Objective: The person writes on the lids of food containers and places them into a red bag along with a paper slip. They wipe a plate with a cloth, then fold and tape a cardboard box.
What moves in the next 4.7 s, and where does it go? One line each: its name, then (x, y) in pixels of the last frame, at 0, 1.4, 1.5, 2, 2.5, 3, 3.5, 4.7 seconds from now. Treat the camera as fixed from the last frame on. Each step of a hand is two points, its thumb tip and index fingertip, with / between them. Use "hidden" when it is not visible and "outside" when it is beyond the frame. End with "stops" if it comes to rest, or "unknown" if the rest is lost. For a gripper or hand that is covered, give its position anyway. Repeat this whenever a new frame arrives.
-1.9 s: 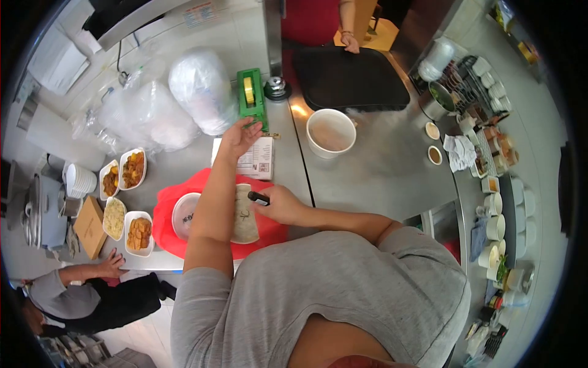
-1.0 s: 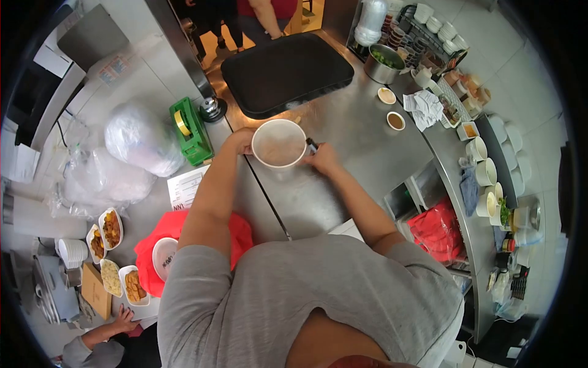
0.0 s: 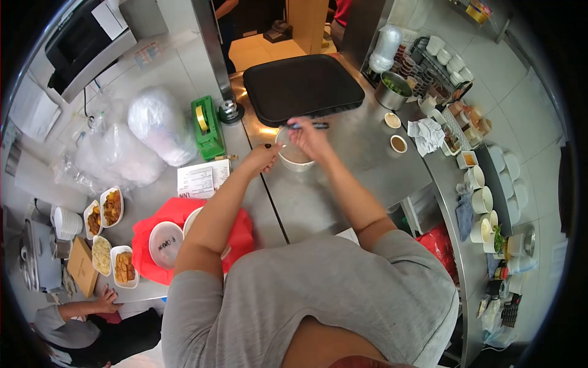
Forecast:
black marker pen: (311, 126) (282, 132) (274, 132) (203, 89) (197, 99) stops
tall white lidded soup tub: (296, 150) (296, 150) (296, 150) (296, 150) (294, 148) (149, 228) (139, 265) (139, 265)
red carrier bag: (191, 239) (191, 239) (191, 239) (191, 239) (198, 239) (215, 241) (205, 252) (183, 283)
white printed box with receipt: (203, 179) (203, 179) (203, 179) (203, 179) (203, 179) (199, 179) (196, 179) (201, 243)
left hand: (283, 146)/(273, 159) (283, 148)/(276, 149) (276, 150)/(271, 150) (168, 176)/(150, 177) (156, 248)/(155, 245) (154, 230)/(160, 229) (145, 243)/(150, 240) (179, 227)/(188, 209)
right hand: (304, 116)/(298, 120) (269, 130)/(278, 140) (262, 130)/(272, 140) (193, 84)/(205, 89) (310, 130)/(311, 125) (212, 176)/(211, 175) (215, 189)/(195, 169) (212, 253)/(217, 221)

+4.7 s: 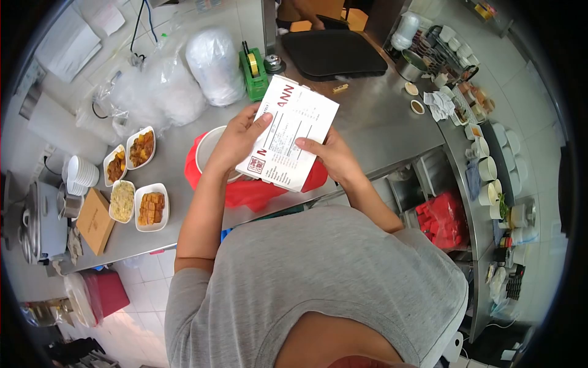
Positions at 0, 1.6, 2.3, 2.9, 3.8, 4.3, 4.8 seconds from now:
tall white lidded soup tub: (215, 150) (351, 106) (362, 90) (351, 27) stops
red carrier bag: (253, 184) (372, 116) (390, 112) (398, 100) (405, 95) (382, 49) (360, 18)
white printed box with receipt: (288, 132) (396, 114) (420, 94) (419, 92) (419, 92) hidden hidden
left hand: (270, 115)/(270, 109) (334, 93)/(333, 91) (335, 77)/(338, 75) (401, 42)/(379, 21) (420, 39)/(398, 13) unknown
right hand: (300, 140)/(300, 119) (426, 92)/(422, 95) (437, 88)/(434, 86) (510, 97)/(510, 91) (439, 113)/(434, 103) unknown

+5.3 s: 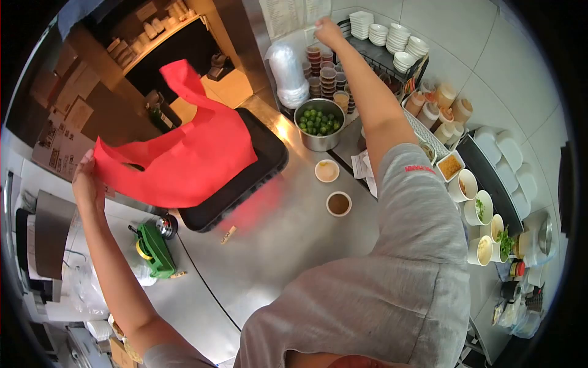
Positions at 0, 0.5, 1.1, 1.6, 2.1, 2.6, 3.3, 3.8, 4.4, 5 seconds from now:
red carrier bag: (188, 156) (206, 163) (206, 163) (194, 179) (198, 174) (211, 166) (205, 166) (212, 169) (217, 163) (216, 163)
white printed box with receipt: hidden hidden hidden hidden (216, 150) (224, 148) (229, 148) stops
left hand: (90, 156)/(93, 148) (260, 54)/(249, 39) (194, 194)/(168, 179) (154, 215)/(159, 211) (145, 225)/(146, 226) (155, 230)/(153, 227) (162, 231)/(150, 216) (166, 231)/(157, 217) (155, 234)/(153, 222) (146, 221)/(146, 207)
right hand: (311, 32)/(312, 26) (305, 64)/(305, 61) (299, 63)/(301, 56) (281, 198)/(275, 190) (228, 143)/(222, 140) (243, 149)/(226, 139) (228, 86)/(223, 79) (261, 71)/(263, 56) (294, 116)/(300, 107) (304, 65)/(303, 60)

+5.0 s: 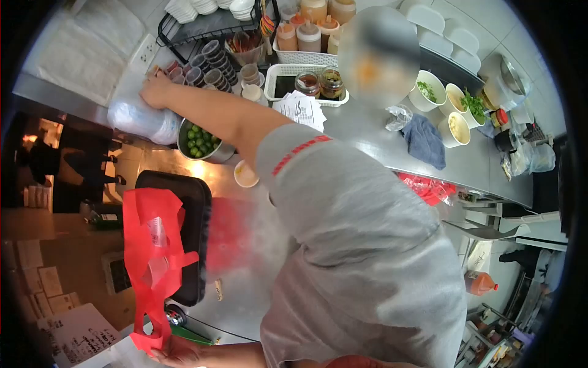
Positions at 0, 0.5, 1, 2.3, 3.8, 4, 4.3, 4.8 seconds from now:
red carrier bag: (154, 253) (153, 254) (146, 267) (154, 251) stops
small clear plastic packet: (398, 117) (395, 125) (133, 273) hidden hidden hidden hidden hidden
white dish of fried cutlet: outside outside outside outside hidden hidden (262, 327) (261, 289)
white dish of fried rice: outside outside outside outside hidden hidden outside (258, 327)
left hand: (150, 354)/(141, 344) (149, 355)/(139, 347) (114, 350)/(108, 346) outside unknown
right hand: (149, 98)/(146, 94) (392, 123)/(395, 103) (144, 268)/(129, 264) (174, 333)/(172, 326) unknown

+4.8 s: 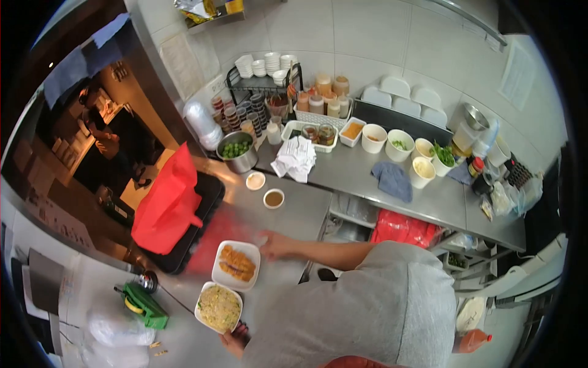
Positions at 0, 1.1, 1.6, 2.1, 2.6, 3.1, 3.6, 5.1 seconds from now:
white dish of fried rice: (219, 307) (218, 302) (218, 302) (218, 302) (218, 302) (218, 302) (218, 302) (216, 291)
wooden clothespin: hidden hidden hidden hidden hidden hidden outside (193, 306)

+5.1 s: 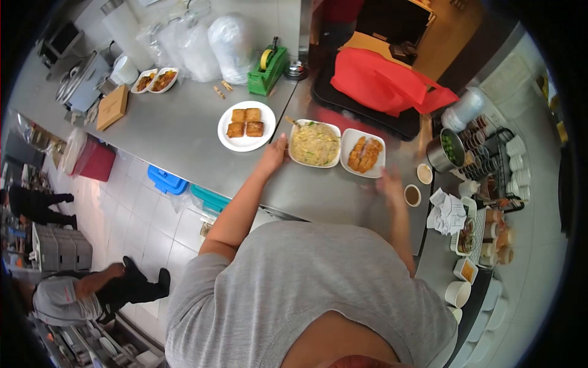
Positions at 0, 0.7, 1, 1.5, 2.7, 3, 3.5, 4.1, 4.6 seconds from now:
white plate of fried squares: (246, 125) (231, 127) (212, 123) (211, 121) (201, 132) (201, 132) (201, 132) (209, 134) (247, 150)
wooden clothespin: (219, 92) (219, 92) (219, 92) (219, 92) (219, 92) (209, 90) (193, 88) (188, 124) (224, 129)
left hand: (283, 135)/(287, 145) (209, 140)/(208, 140) (193, 132)/(193, 134) (193, 132)/(193, 134) (176, 119)/(176, 123) (222, 87)/(223, 87) (184, 83)/(186, 82) (190, 137)/(191, 139) (227, 146)/(225, 148)
right hand: (387, 166)/(390, 160) (109, 222)/(55, 205) (191, 99)/(178, 31) unknown

